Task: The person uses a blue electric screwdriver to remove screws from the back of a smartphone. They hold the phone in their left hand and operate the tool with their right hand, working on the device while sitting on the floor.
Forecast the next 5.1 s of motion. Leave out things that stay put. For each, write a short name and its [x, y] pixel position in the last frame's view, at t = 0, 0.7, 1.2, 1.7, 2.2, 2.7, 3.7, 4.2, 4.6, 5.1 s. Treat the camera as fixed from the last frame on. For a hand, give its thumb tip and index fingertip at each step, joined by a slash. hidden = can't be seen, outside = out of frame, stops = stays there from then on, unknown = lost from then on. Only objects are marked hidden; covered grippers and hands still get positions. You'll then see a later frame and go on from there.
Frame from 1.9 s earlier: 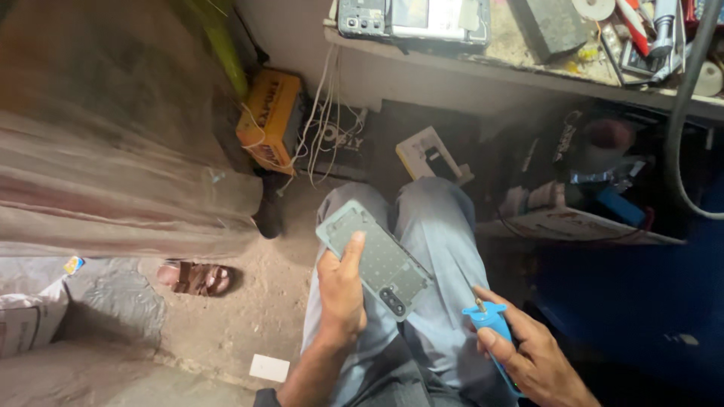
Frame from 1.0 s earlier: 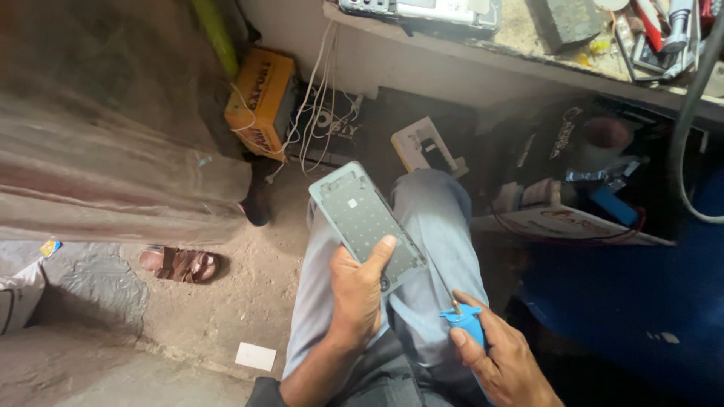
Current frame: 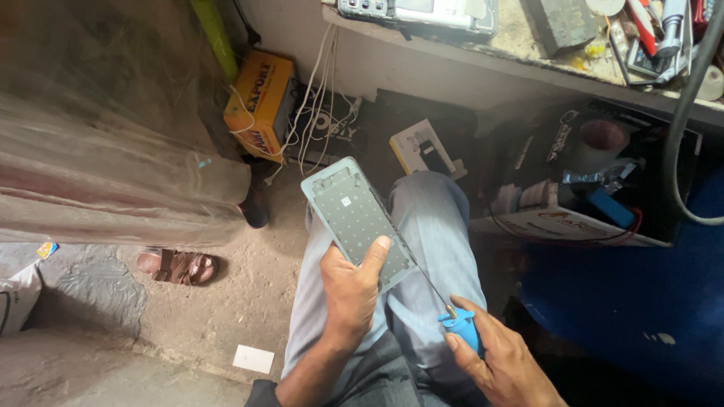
left hand: [385, 242]/[381, 233] [382, 243]/[378, 234] [378, 242]/[373, 232] [378, 240]/[375, 236] [382, 243]/[380, 240] [380, 242]/[377, 238] [381, 243]/[378, 239] [381, 246]/[381, 244] [382, 250]/[383, 248] [375, 251]/[374, 247]

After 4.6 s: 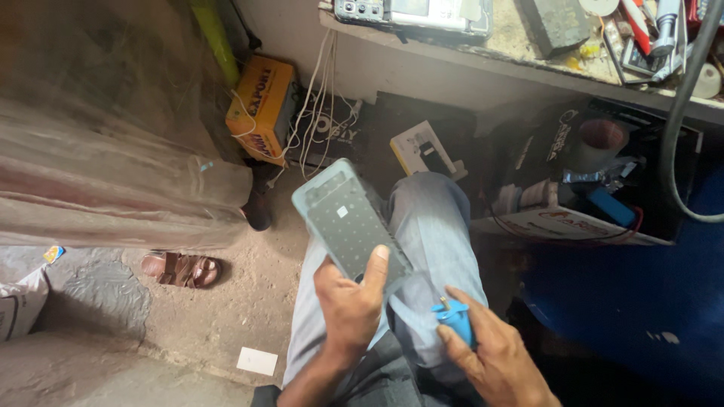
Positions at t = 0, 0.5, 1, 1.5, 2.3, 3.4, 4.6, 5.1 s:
gray phone back cover: [352, 232] [347, 229] [345, 231] [342, 237] [369, 247] [347, 235] stops
blue electric screwdriver: [460, 336] [457, 337] [453, 337] [450, 335] [468, 298] [458, 326] [447, 336] [440, 331]
left hand: [381, 251]/[383, 248] [375, 251]/[374, 247] [373, 250]/[373, 249] [373, 256]/[370, 249] [385, 270]/[381, 252] [373, 258]/[365, 244] [368, 257]/[357, 244] [373, 260]/[363, 248]
right hand: [446, 330]/[454, 289] [439, 333]/[445, 290] [433, 332]/[441, 291] [431, 332]/[438, 288] [446, 295]/[459, 250] [439, 324]/[444, 278] [425, 333]/[437, 289] [419, 332]/[431, 286]

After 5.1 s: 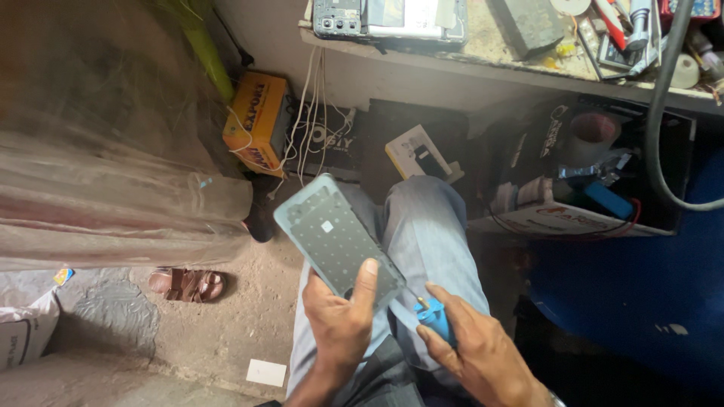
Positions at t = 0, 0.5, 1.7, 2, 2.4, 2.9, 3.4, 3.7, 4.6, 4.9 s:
gray phone back cover: [339, 244] [327, 241] [326, 243] [327, 243] [327, 243] [328, 245] [325, 247] [332, 241] [426, 251] [426, 251]
blue electric screwdriver: [441, 331] [449, 337] [444, 340] [444, 339] [445, 338] [444, 339] [449, 340] [454, 340] [524, 320] [532, 325]
left hand: [370, 264]/[359, 253] [360, 261]/[348, 251] [360, 261]/[350, 250] [360, 263]/[349, 249] [360, 263]/[350, 251] [360, 262]/[348, 250] [359, 265]/[346, 250] [370, 264]/[356, 248] [437, 289]/[431, 278] [431, 299]/[424, 285]
right hand: [420, 333]/[430, 286] [429, 336]/[437, 291] [424, 339]/[433, 294] [425, 336]/[434, 293] [426, 337]/[434, 292] [425, 337]/[432, 294] [430, 342]/[436, 296] [437, 338]/[443, 293] [496, 328]/[481, 288] [521, 337]/[489, 303]

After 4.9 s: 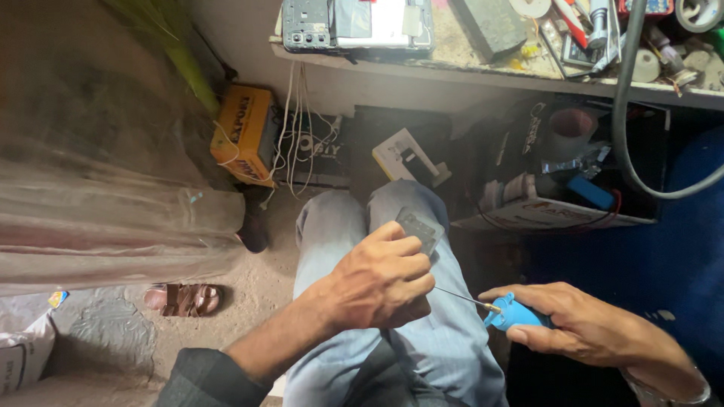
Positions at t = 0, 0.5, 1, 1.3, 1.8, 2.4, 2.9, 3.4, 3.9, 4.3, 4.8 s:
gray phone back cover: [405, 253] [405, 253] [397, 268] [403, 284] [408, 260] [400, 275] [354, 232] [341, 234] [339, 236] stops
blue electric screwdriver: [525, 320] [522, 303] [473, 283] [478, 286] [490, 280] [471, 260] [460, 316] [432, 318] stops
left hand: [420, 300]/[412, 287] [265, 241]/[255, 233] [389, 255]/[382, 238] [389, 254]/[389, 250] [351, 238]/[339, 247] [400, 301]/[406, 298] [364, 240]/[359, 231] [352, 242]/[346, 229] [350, 244]/[344, 233] stops
right hand: [514, 334]/[482, 300] [505, 293]/[482, 267] [457, 255]/[434, 244] [461, 254]/[437, 250] [484, 235]/[452, 232] [458, 235]/[425, 229] [439, 314]/[443, 279] [412, 315]/[427, 277] stops

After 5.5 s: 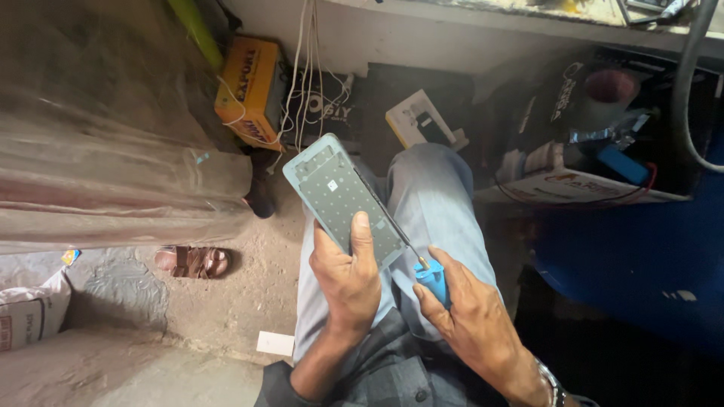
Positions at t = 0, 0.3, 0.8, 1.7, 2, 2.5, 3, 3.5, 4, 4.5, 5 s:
gray phone back cover: [345, 205] [346, 207] [348, 207] [335, 207] [335, 208] [329, 206] [326, 207] [331, 207] [327, 208] [320, 208] [329, 210]
blue electric screwdriver: [440, 292] [440, 293] [439, 292] [440, 300] [439, 301] [450, 307] [451, 306] [443, 306] [440, 303] [447, 315] [442, 305]
left hand: [361, 218]/[352, 205] [361, 219]/[352, 206] [363, 222]/[353, 209] [351, 221]/[343, 210] [350, 222]/[342, 211] [344, 222]/[335, 208] [342, 221]/[336, 210] [347, 222]/[337, 210] [343, 222]/[335, 207] [338, 221]/[329, 207] [346, 224]/[337, 210]
right hand: [417, 290]/[434, 249] [418, 290]/[435, 250] [418, 291]/[434, 249] [417, 300]/[432, 256] [417, 303]/[432, 258] [429, 304]/[443, 260] [427, 303]/[442, 260] [419, 307]/[434, 263] [416, 304]/[431, 262] [424, 316]/[437, 271] [417, 307]/[433, 262]

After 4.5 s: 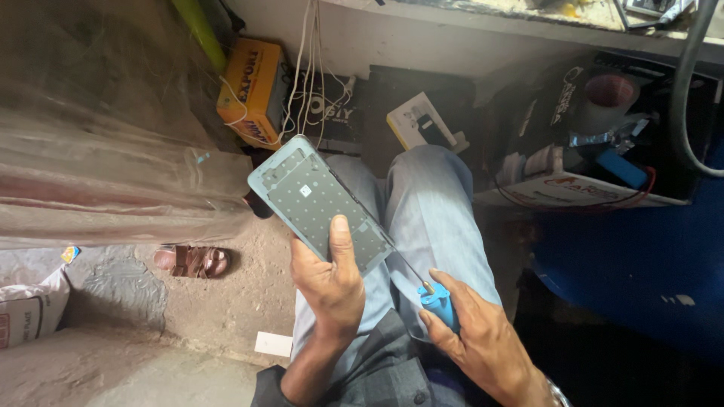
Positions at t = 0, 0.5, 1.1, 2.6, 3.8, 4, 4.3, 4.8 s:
gray phone back cover: [320, 208] [329, 210] [327, 213] [379, 225] [407, 243] stops
blue electric screwdriver: [446, 317] [441, 306] [436, 303] [484, 312] [534, 350] [587, 359] [532, 310] [473, 268]
left hand: [338, 221]/[329, 207] [346, 224]/[337, 210] [346, 228]/[338, 214] [387, 236]/[368, 201] [423, 350]/[402, 331] [316, 277]/[296, 279] [266, 264]/[260, 254] [325, 265]/[318, 261]
right hand: [422, 317]/[436, 272] [416, 308]/[432, 263] [412, 305]/[428, 258] [462, 302]/[463, 267] [509, 363]/[480, 344] [554, 358]/[519, 334] [509, 307]/[483, 271] [451, 246]/[433, 224]

